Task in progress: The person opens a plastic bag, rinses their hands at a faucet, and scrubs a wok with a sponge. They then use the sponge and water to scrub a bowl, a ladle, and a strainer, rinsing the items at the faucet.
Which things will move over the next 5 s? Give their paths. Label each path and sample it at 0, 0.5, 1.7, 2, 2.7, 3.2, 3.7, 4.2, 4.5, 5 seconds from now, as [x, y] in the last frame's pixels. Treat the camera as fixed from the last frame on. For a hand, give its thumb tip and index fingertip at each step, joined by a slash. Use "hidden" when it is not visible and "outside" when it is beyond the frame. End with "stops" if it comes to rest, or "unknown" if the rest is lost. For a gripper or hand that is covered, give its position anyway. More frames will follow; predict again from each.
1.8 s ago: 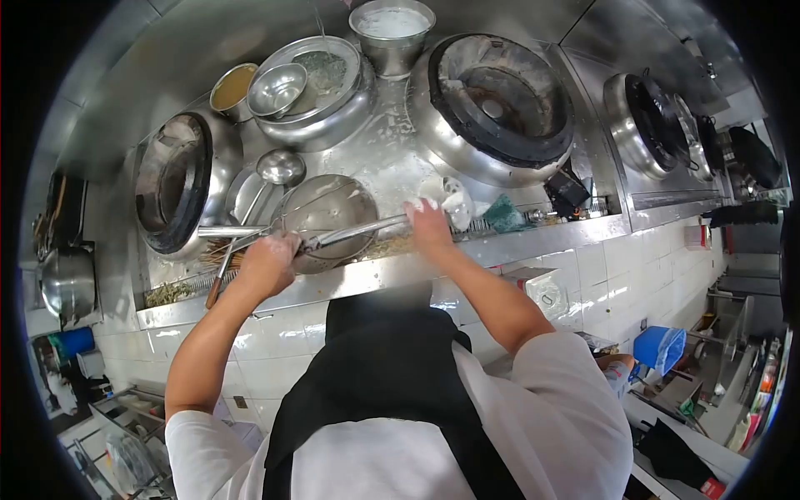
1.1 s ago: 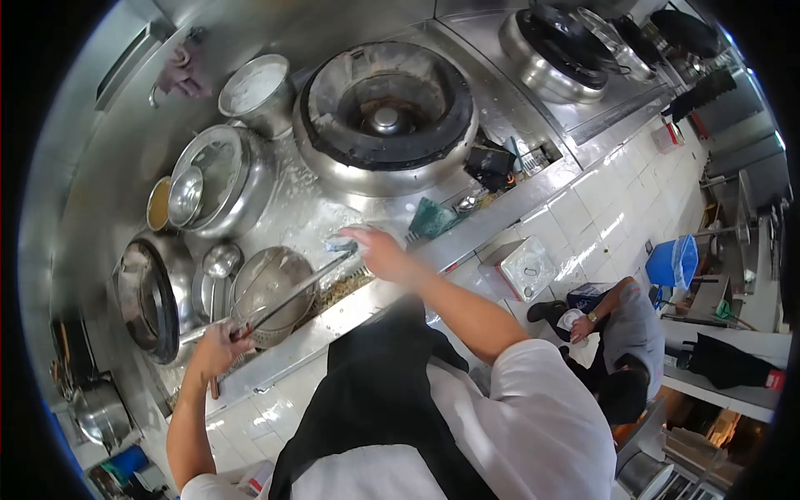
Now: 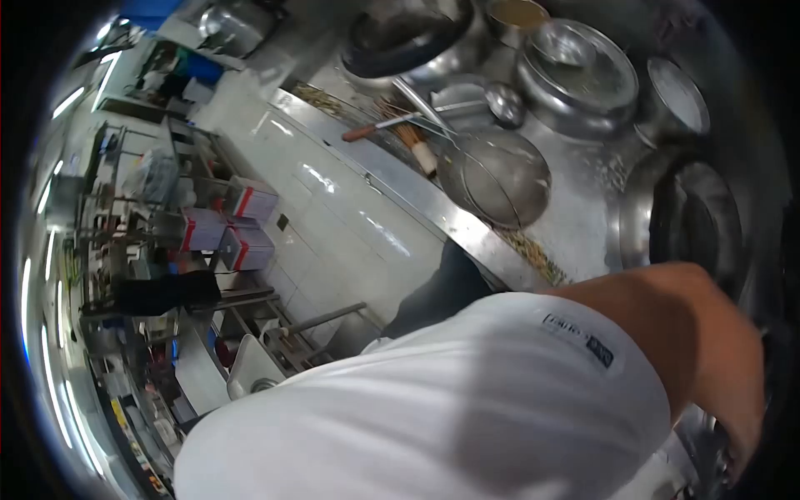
large steel ladle with wooden grip: [440, 110] [440, 110] [452, 115] [446, 115] [376, 7] [492, 107] [534, 187] [548, 173] stops
soapy blue-green sponge: [635, 367] [621, 345] [562, 275] [552, 267] [587, 228] [599, 199] [666, 102] [643, 135] [579, 166] [527, 162]
left hand: [699, 463]/[704, 456] [563, 238]/[555, 223] [395, 120]/[389, 114] [380, 134]/[373, 129] [296, 28]/[294, 17] [381, 112]/[378, 100] [467, 197]/[458, 183] [491, 184]/[485, 179] [493, 171]/[496, 180] [489, 183]/[490, 184]
right hand: [617, 370]/[631, 363] [615, 353]/[631, 340] [558, 288]/[574, 267] [549, 277]/[568, 257] [578, 239]/[597, 227] [595, 203]/[609, 190] [659, 104]/[663, 104] [647, 148]/[651, 128] [567, 185]/[569, 156] [525, 172]/[525, 150]

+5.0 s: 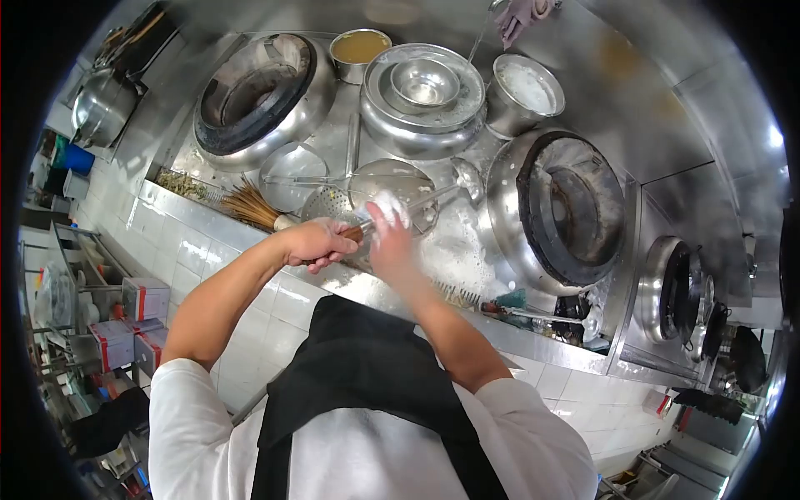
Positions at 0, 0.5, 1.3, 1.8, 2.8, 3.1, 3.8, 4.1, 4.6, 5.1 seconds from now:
large steel ladle with wooden grip: [408, 209] [402, 229] [386, 234] [391, 240] [427, 247] [426, 246] [406, 253] [413, 269] [405, 269] [393, 261]
soapy blue-green sponge: [386, 210] [382, 224] [441, 242] [436, 266] [453, 275] [455, 278] [493, 276] [482, 243] [497, 212] [498, 196]
left hand: [356, 247]/[358, 246] [332, 249]/[331, 235] [304, 160]/[322, 162] [324, 156]/[339, 164] [401, 151]/[410, 161] [398, 190]/[386, 177] [410, 255]/[396, 264] [426, 260]/[408, 279] [411, 276]/[389, 287] [388, 280]/[366, 273]
right hand: [387, 220]/[382, 199] [383, 241]/[377, 211] [439, 250]/[443, 240] [436, 269]/[432, 260] [444, 279]/[458, 259] [455, 283]/[462, 263] [480, 289]/[499, 267] [465, 261]/[482, 232] [490, 222]/[513, 195] [498, 197]/[492, 185]

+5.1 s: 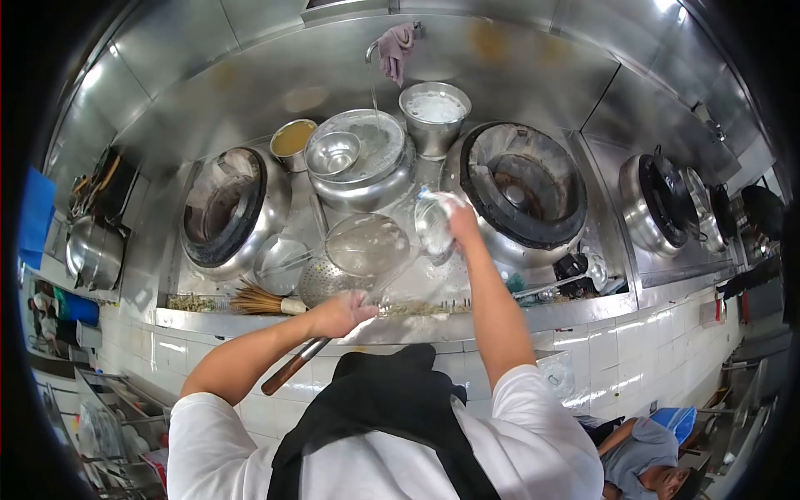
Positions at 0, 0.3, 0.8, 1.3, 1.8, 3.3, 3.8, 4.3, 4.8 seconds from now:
large steel ladle with wooden grip: [379, 291] [363, 259] [365, 276] [366, 260] [399, 261] [555, 266] stops
soapy blue-green sponge: [441, 203] [433, 222] [459, 221] [454, 216] [452, 240] [573, 278] [467, 285] [406, 257] [379, 152]
wire mesh strainer: [368, 245] [368, 245] [368, 245] [368, 245] [368, 245] [368, 245] [363, 246] [379, 253] [394, 246]
left hand: [377, 304]/[359, 308] [344, 286]/[336, 277] [329, 304]/[318, 297] [332, 280]/[315, 269] [377, 292]/[360, 296] [336, 297]/[328, 295] [310, 261]/[309, 246] [359, 271]/[356, 270] [372, 264]/[370, 273]
right hand: [441, 203]/[433, 197] [428, 210]/[427, 204] [450, 225]/[449, 212] [453, 225]/[444, 216] [454, 231]/[452, 226] [570, 277]/[575, 284] [460, 286]/[464, 269] [399, 260]/[410, 235] [388, 158]/[383, 139]

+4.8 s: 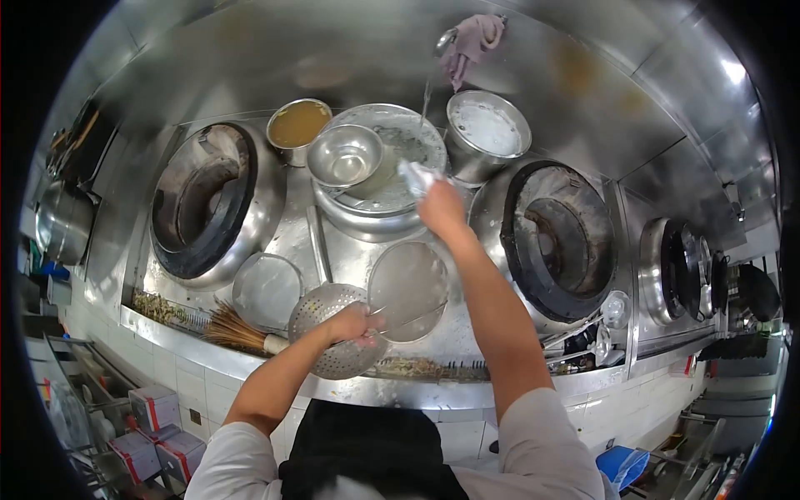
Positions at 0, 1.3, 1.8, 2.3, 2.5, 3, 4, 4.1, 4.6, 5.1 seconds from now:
soapy blue-green sponge: [418, 179] [454, 252] [410, 287] [437, 273] [420, 297] [419, 307] [434, 308] [420, 331] [432, 327] [399, 329]
wire mesh strainer: [408, 291] [449, 308] [440, 297] [425, 289] [428, 287] [416, 280] [394, 307] [393, 307] [393, 330] [396, 331]
left hand: [382, 318]/[377, 324] [425, 326]/[416, 325] [416, 318]/[406, 317] [406, 306]/[396, 313] [407, 302]/[399, 317] [397, 297]/[394, 306] [369, 327]/[367, 334] [364, 322]/[362, 330] [357, 341]/[354, 343] [359, 346]/[360, 353]
right hand: [427, 191]/[425, 163] [449, 260]/[447, 248] [414, 300]/[409, 289] [436, 288]/[439, 281] [413, 309]/[420, 293] [411, 319]/[418, 299] [429, 318]/[436, 312] [419, 336]/[426, 327] [432, 331]/[434, 321] [403, 339]/[403, 334]

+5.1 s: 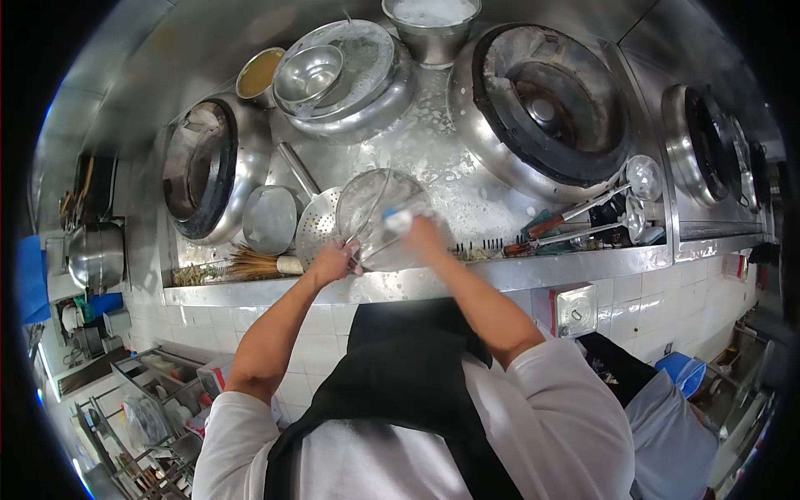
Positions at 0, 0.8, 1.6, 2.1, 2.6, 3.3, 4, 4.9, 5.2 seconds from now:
soapy blue-green sponge: [398, 220] [429, 176] [380, 165] [451, 154] [442, 176] [427, 216] [418, 240] [436, 182] [386, 204]
wire mesh strainer: [385, 219] [390, 224] [401, 201] [428, 193] [432, 196] [429, 198] [424, 169] [424, 213] [421, 220]
left hand: [353, 242]/[358, 250] [361, 247]/[355, 254] [373, 213]/[364, 216] [378, 223]/[371, 204] [390, 223]/[394, 228] [391, 225]/[381, 231] [395, 213]/[397, 223] [385, 226]/[382, 239] [380, 230]/[378, 239]
right hand: [403, 229]/[404, 224] [434, 179]/[441, 177] [385, 173]/[379, 160] [456, 164]/[459, 148] [445, 191]/[452, 185] [432, 225]/[436, 217] [430, 248]/[431, 240] [436, 194]/[441, 183] [398, 207]/[399, 201]

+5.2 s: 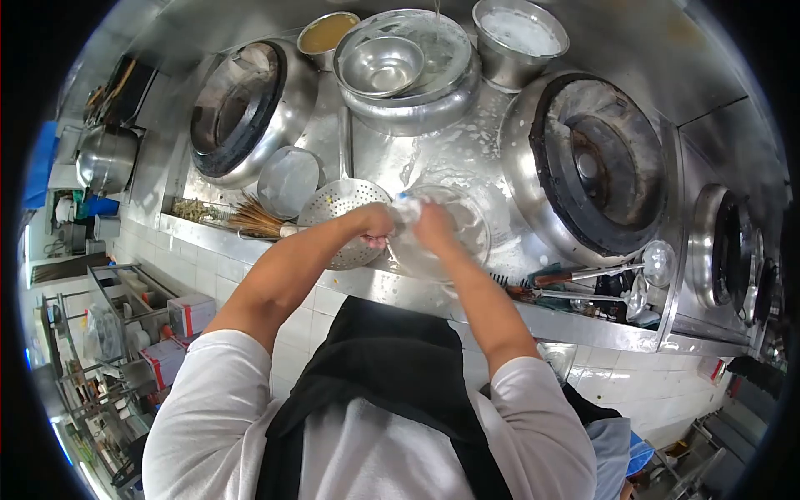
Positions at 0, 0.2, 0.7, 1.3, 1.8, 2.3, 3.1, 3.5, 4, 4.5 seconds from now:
soapy blue-green sponge: [409, 206] [435, 194] [416, 197] [450, 203] [430, 246] [448, 253] [409, 236] [482, 191] hidden hidden
wire mesh strainer: [439, 234] [440, 238] [437, 235] [431, 231] [428, 225] [430, 223] [430, 218] [408, 187] [396, 181] [398, 163]
small steel bowl: [381, 66] [381, 66] [381, 66] [381, 66] [381, 66] [381, 66] [381, 66] [381, 66] [386, 68] [396, 56]
left hand: [396, 230]/[390, 238] [395, 236]/[390, 244] [385, 235]/[380, 243] [381, 230]/[374, 234] [377, 221]/[372, 226] [378, 230]/[376, 238] [380, 233]/[373, 240] [353, 196]/[348, 193] [340, 223]/[344, 204] [329, 185]/[345, 176]
right hand: [420, 213]/[422, 207] [435, 203]/[441, 197] [421, 203]/[421, 198] [445, 211]/[448, 201] [429, 253]/[434, 243] [444, 270]/[441, 255] [403, 242]/[406, 233] [470, 187]/[481, 180] [404, 72]/[405, 72] [428, 56]/[432, 45]

